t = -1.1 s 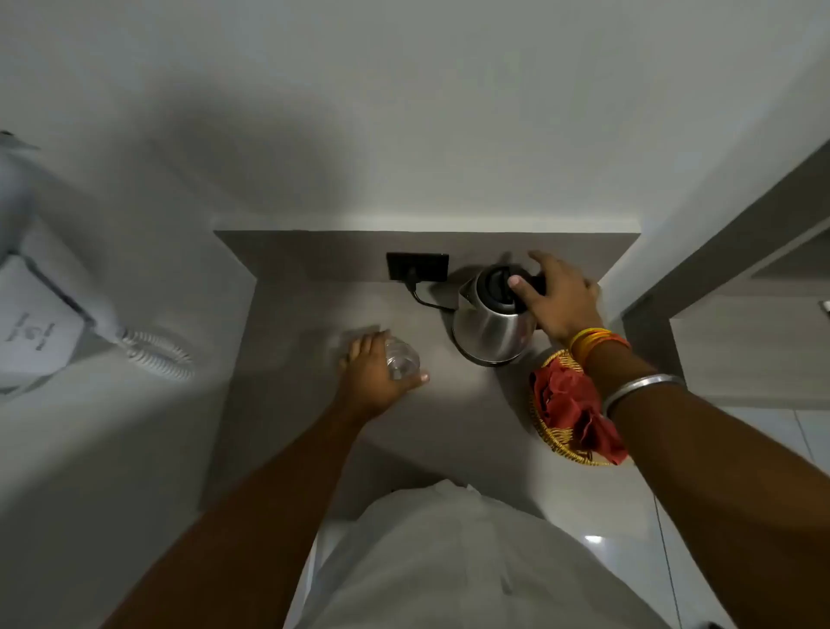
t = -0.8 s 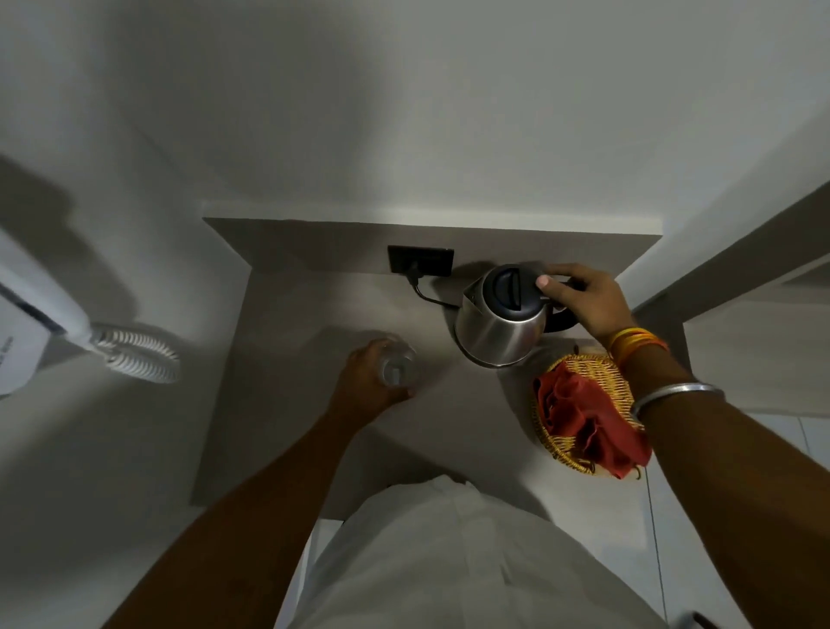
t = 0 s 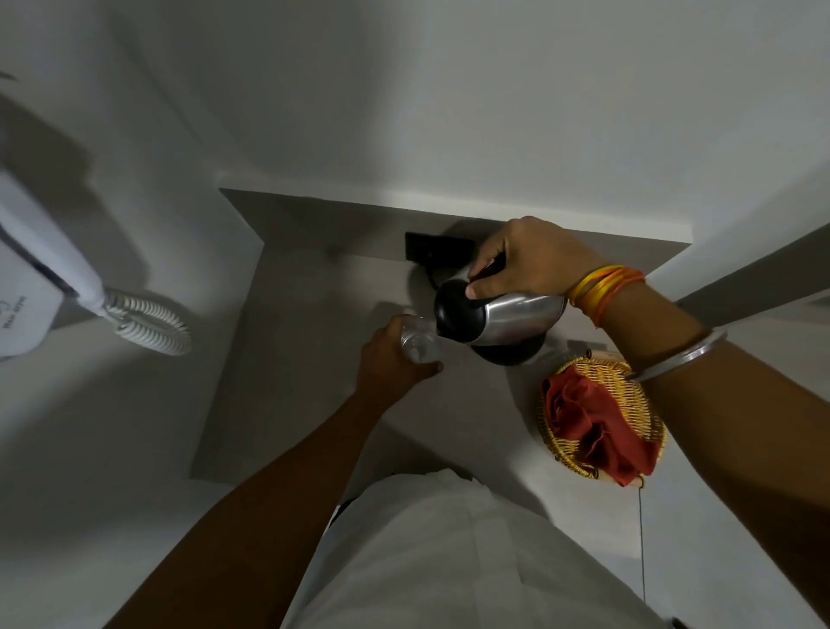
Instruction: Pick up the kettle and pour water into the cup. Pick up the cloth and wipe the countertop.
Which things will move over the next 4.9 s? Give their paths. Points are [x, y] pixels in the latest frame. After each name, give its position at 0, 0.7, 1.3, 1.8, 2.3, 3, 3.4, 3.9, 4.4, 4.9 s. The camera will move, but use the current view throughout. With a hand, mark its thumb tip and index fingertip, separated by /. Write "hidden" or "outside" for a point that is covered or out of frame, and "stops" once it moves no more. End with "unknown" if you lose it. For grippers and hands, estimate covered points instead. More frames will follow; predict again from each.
steel electric kettle: [499, 311] [501, 309] [532, 284] [535, 280] [538, 276] [525, 287] [520, 297] [521, 312] stops
clear glass cup: [416, 340] [432, 341] [434, 342] [433, 341] [432, 342] [422, 337] [405, 344] [412, 348] [412, 360] [382, 370]
red cloth: [595, 423] [595, 423] [595, 423] [595, 423] [595, 423] [595, 423] [595, 423] [595, 423] [592, 417] [507, 392]
left hand: [444, 369]/[414, 325] [449, 370]/[424, 324] [452, 375]/[426, 325] [452, 372]/[425, 323] [454, 372]/[427, 324] [445, 366]/[418, 322] [429, 372]/[398, 328] [437, 377]/[408, 331] [441, 387]/[416, 340] [408, 394]/[386, 350]
right hand: [466, 286]/[468, 277] [435, 292]/[453, 272] [451, 257]/[469, 227] unknown

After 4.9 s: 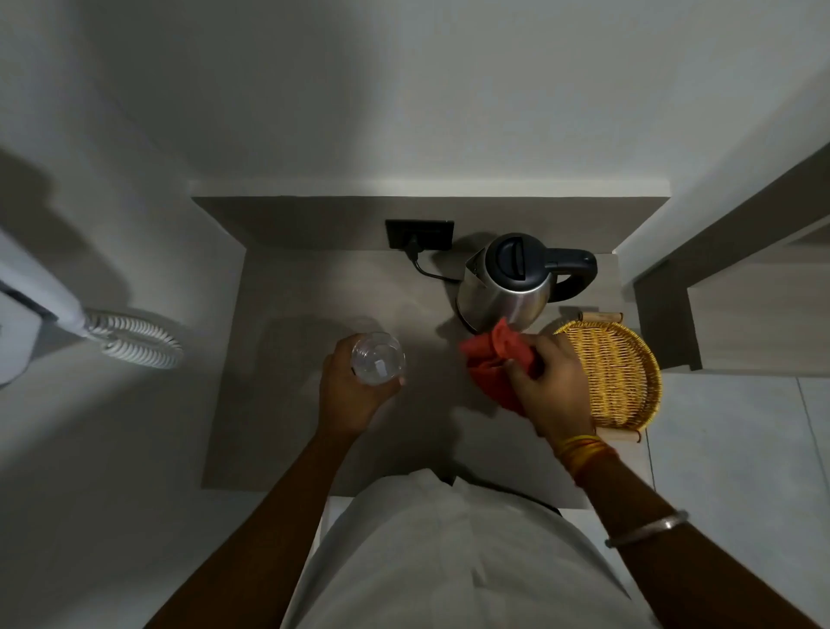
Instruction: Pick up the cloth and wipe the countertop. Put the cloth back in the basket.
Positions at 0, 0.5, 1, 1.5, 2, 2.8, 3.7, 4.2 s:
clear glass cup: [376, 359] [342, 370] [315, 355] [309, 356] [311, 372] [363, 374] [401, 359] [403, 361]
red cloth: [501, 364] [456, 369] [417, 437] [381, 367] [428, 348] [452, 428] [601, 375] [601, 377]
left hand: [405, 379]/[378, 339] [372, 394]/[345, 345] [344, 372]/[308, 336] [339, 376]/[297, 339] [344, 389]/[303, 352] [393, 396]/[369, 350] [429, 378]/[399, 341] [429, 383]/[406, 342]
right hand: [507, 362]/[519, 342] [429, 380]/[436, 345] [417, 471]/[391, 456] [350, 394]/[337, 368] [413, 361]/[408, 330] [445, 445]/[416, 422] [567, 381]/[564, 350] [583, 383]/[588, 350]

